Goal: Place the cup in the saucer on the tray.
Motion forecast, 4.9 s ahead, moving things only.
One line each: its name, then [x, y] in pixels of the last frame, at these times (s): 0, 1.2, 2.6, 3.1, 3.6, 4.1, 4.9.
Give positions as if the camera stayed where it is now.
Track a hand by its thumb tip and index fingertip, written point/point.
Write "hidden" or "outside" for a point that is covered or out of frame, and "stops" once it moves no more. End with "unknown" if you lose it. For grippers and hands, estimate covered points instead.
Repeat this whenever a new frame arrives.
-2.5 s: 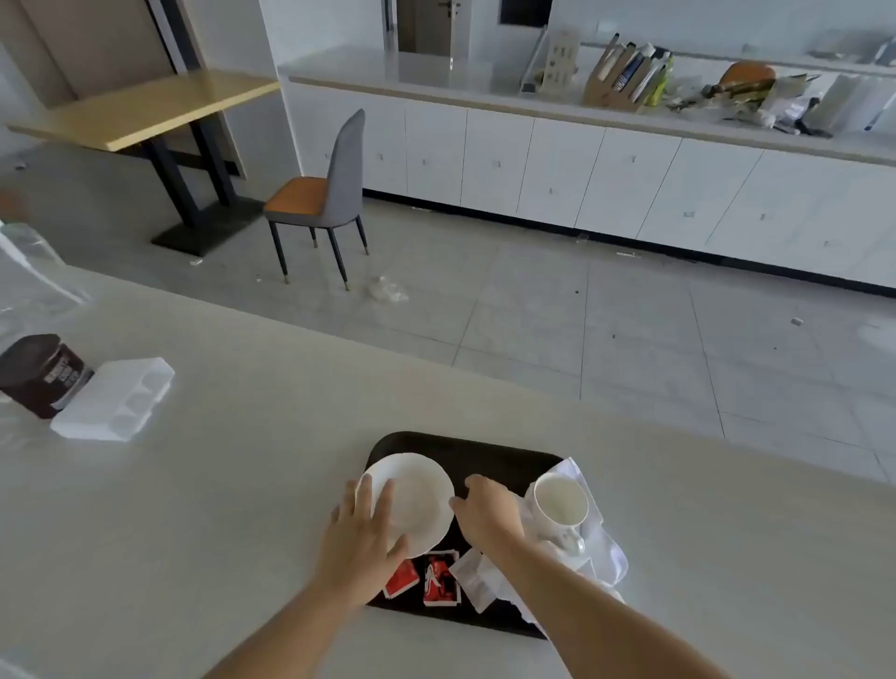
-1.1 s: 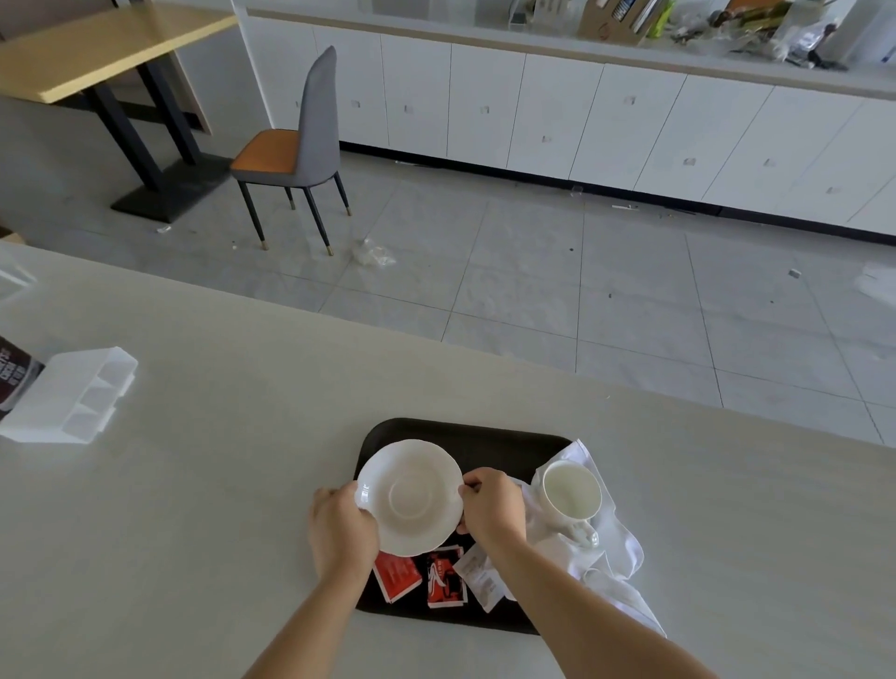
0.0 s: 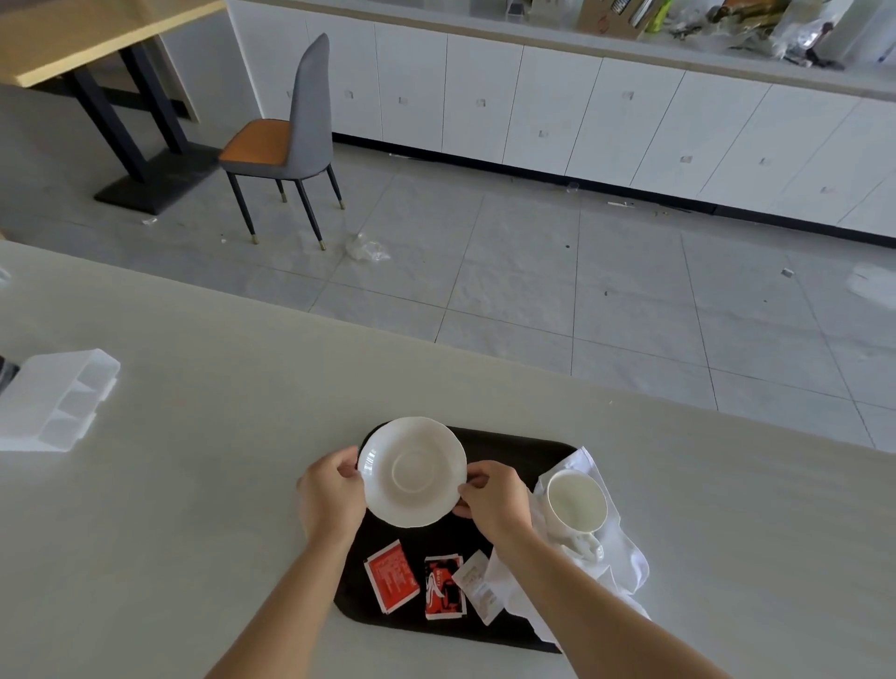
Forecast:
white cup with handle: [575, 508] [575, 508] [430, 450] [414, 454] [409, 460] stops
left hand: [350, 483]/[364, 478] [356, 543]/[341, 503] [357, 547]/[342, 500] [356, 548]/[341, 500] [356, 549]/[342, 501] [355, 550]/[342, 501] [362, 569]/[347, 516]
right hand: [465, 486]/[460, 472] [603, 547]/[611, 549] [441, 484]/[450, 514] [414, 486]/[420, 520] [400, 495]/[403, 525] [391, 495]/[405, 498] [563, 563]/[562, 567]

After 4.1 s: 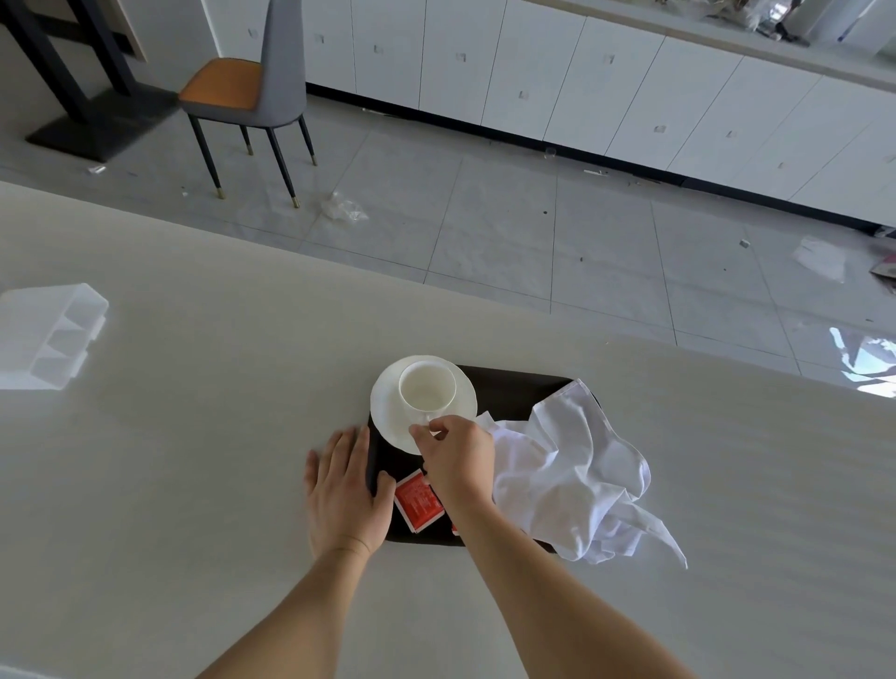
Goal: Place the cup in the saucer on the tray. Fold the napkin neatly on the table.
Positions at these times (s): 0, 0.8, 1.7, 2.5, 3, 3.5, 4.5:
white cloth napkin: [571, 473] [571, 473] [640, 490] outside [857, 583] [859, 622] [815, 589]
left hand: [379, 475]/[361, 434] [390, 489]/[372, 442] [551, 445]/[555, 432] [777, 487]/[767, 518] [751, 608]/[730, 566] [723, 672]/[686, 670] [710, 524]/[696, 473]
right hand: [416, 420]/[426, 425] [583, 472]/[581, 475] [653, 488]/[648, 491] outside [880, 606]/[873, 578] outside [843, 520]/[848, 490]

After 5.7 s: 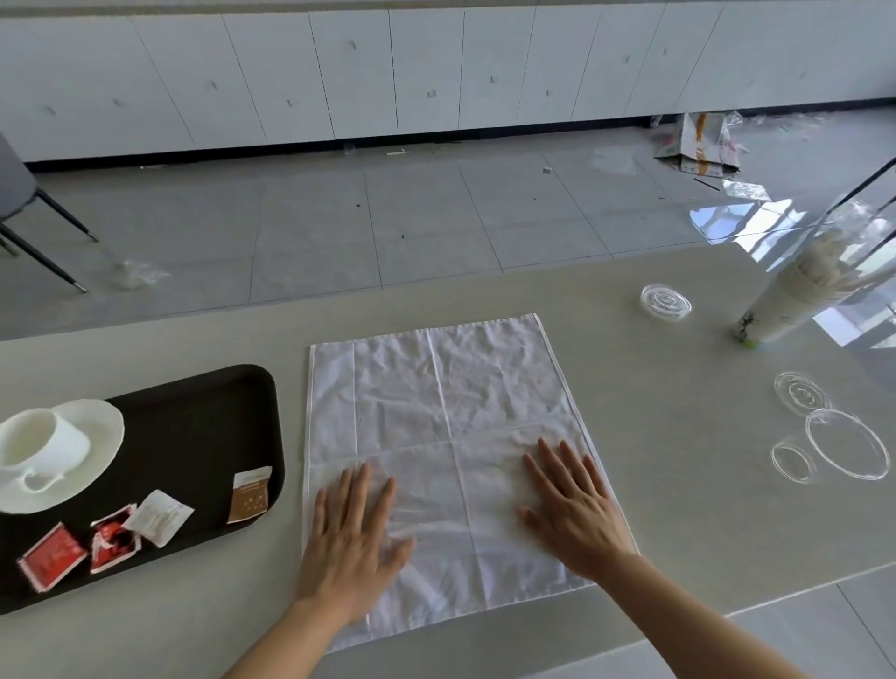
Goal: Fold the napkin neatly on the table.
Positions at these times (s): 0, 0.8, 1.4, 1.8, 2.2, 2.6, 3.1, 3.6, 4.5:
white cloth napkin: [452, 455] [453, 465] [453, 470] [454, 475] [452, 478] [448, 457] [436, 421] [433, 414] [434, 413]
left hand: [409, 538]/[385, 482] outside/[345, 642] outside/[325, 635] [301, 618]/[311, 612] [297, 563]/[298, 561] [289, 488]/[290, 485] [290, 383]/[290, 385] [297, 364]/[296, 369] [305, 379]/[298, 361]
right hand: [525, 506]/[531, 454] [599, 565]/[598, 535] [650, 599]/[619, 576] [626, 556]/[627, 564] [616, 515]/[617, 519] [600, 441]/[600, 446] [549, 345]/[549, 347] [531, 333]/[531, 335] [530, 334]/[537, 324]

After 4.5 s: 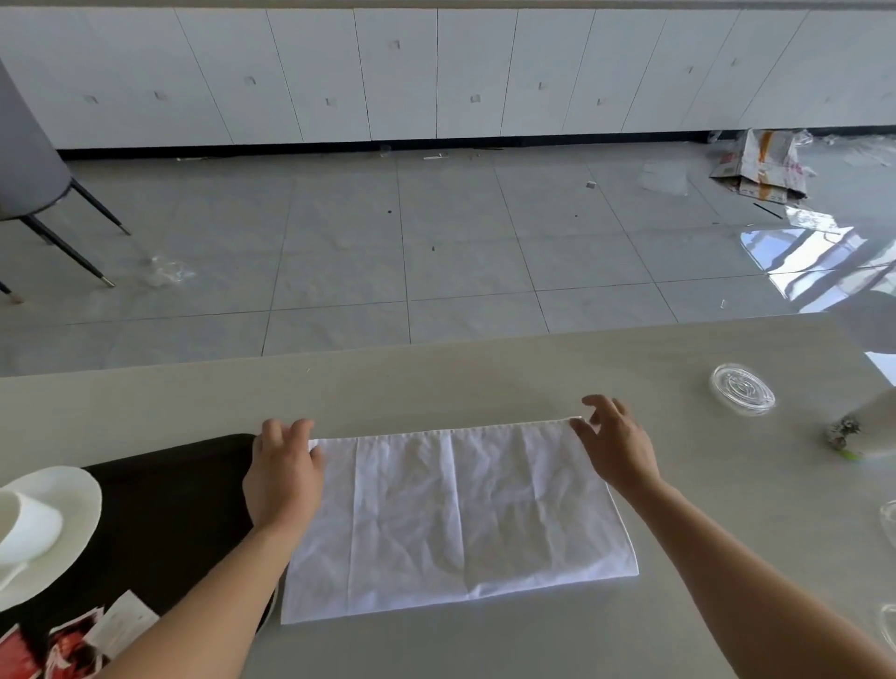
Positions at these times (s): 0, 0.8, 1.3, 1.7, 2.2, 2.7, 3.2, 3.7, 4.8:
white cloth napkin: [456, 515] [452, 514] [456, 516] [470, 541] [474, 544] [480, 549] [518, 582] [546, 539] [566, 528]
left hand: [310, 459]/[304, 437] [382, 550]/[361, 503] [378, 569]/[349, 539] [333, 664]/[307, 618] [322, 626]/[310, 625] [317, 609]/[316, 613] [421, 571]/[417, 566] [554, 587]/[562, 573] [547, 527]/[531, 472]
right hand: [577, 422]/[585, 407] [487, 534]/[520, 475] [571, 533]/[605, 480] [592, 557]/[623, 499] [592, 559]/[623, 497] [550, 557]/[559, 502] [487, 513]/[482, 522] [517, 453]/[516, 441] [617, 480]/[614, 459]

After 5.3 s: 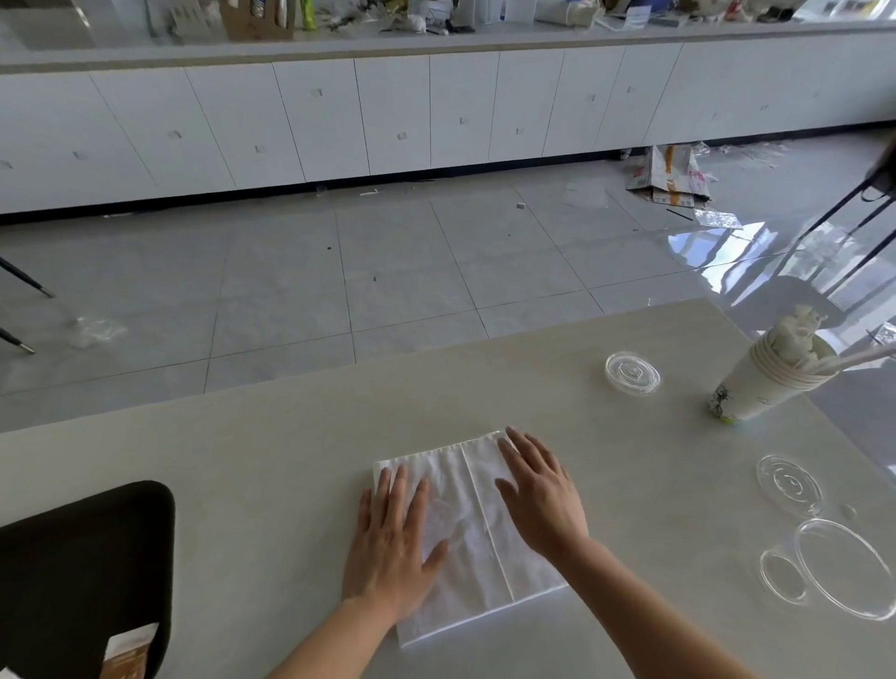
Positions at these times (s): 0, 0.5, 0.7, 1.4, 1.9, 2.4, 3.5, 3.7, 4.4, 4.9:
white cloth napkin: [466, 532] [460, 534] [457, 523] [455, 533] [457, 553] [441, 635] [437, 664] [439, 652] [438, 640] [427, 651]
left hand: [446, 540]/[419, 489] [449, 533]/[420, 481] [458, 587]/[432, 519] [405, 649]/[406, 634] outside outside [342, 663]/[342, 657] [343, 643]/[343, 642] [345, 624]/[339, 640] outside/[378, 613]
right hand: [498, 480]/[504, 438] [480, 493]/[501, 440] [483, 522]/[500, 467] [510, 579]/[520, 521] [533, 642]/[528, 579] [544, 676]/[541, 678] [523, 615]/[531, 628] [520, 596]/[525, 600] [515, 575]/[524, 585] [451, 633]/[449, 583]

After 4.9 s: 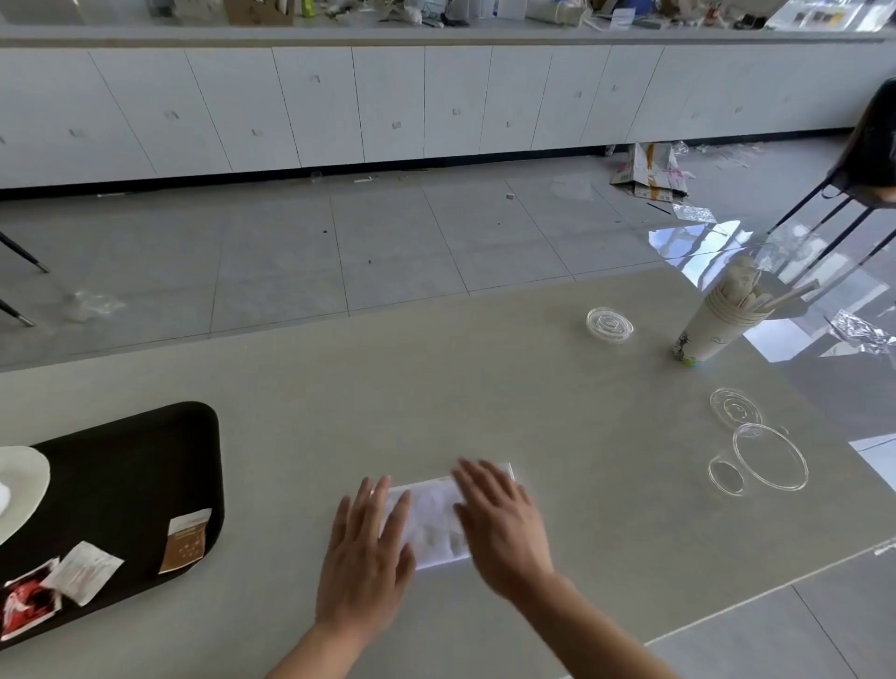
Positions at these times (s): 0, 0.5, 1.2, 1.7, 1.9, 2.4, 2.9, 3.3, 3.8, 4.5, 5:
white cloth napkin: [441, 521] [445, 518] [431, 521] [442, 516] [444, 516] [437, 514] [464, 503] [476, 495] [477, 500] [472, 503] [468, 510]
left hand: [404, 546]/[399, 497] [412, 550]/[393, 496] [384, 540]/[347, 525] [388, 532]/[386, 542] [382, 532]/[377, 546] [384, 530]/[385, 533] [447, 485]/[444, 471] [486, 494]/[490, 498] [462, 490]/[470, 482] [471, 522]/[449, 475] [452, 526]/[435, 527]
right hand: [461, 504]/[458, 469] [477, 507]/[500, 459] [470, 489]/[491, 445] [433, 490]/[431, 479] [447, 522]/[435, 514] [501, 505]/[493, 486] [508, 513]/[502, 519] [514, 502]/[505, 515] [498, 515]/[500, 492] [498, 508]/[493, 469] [485, 502]/[482, 453]

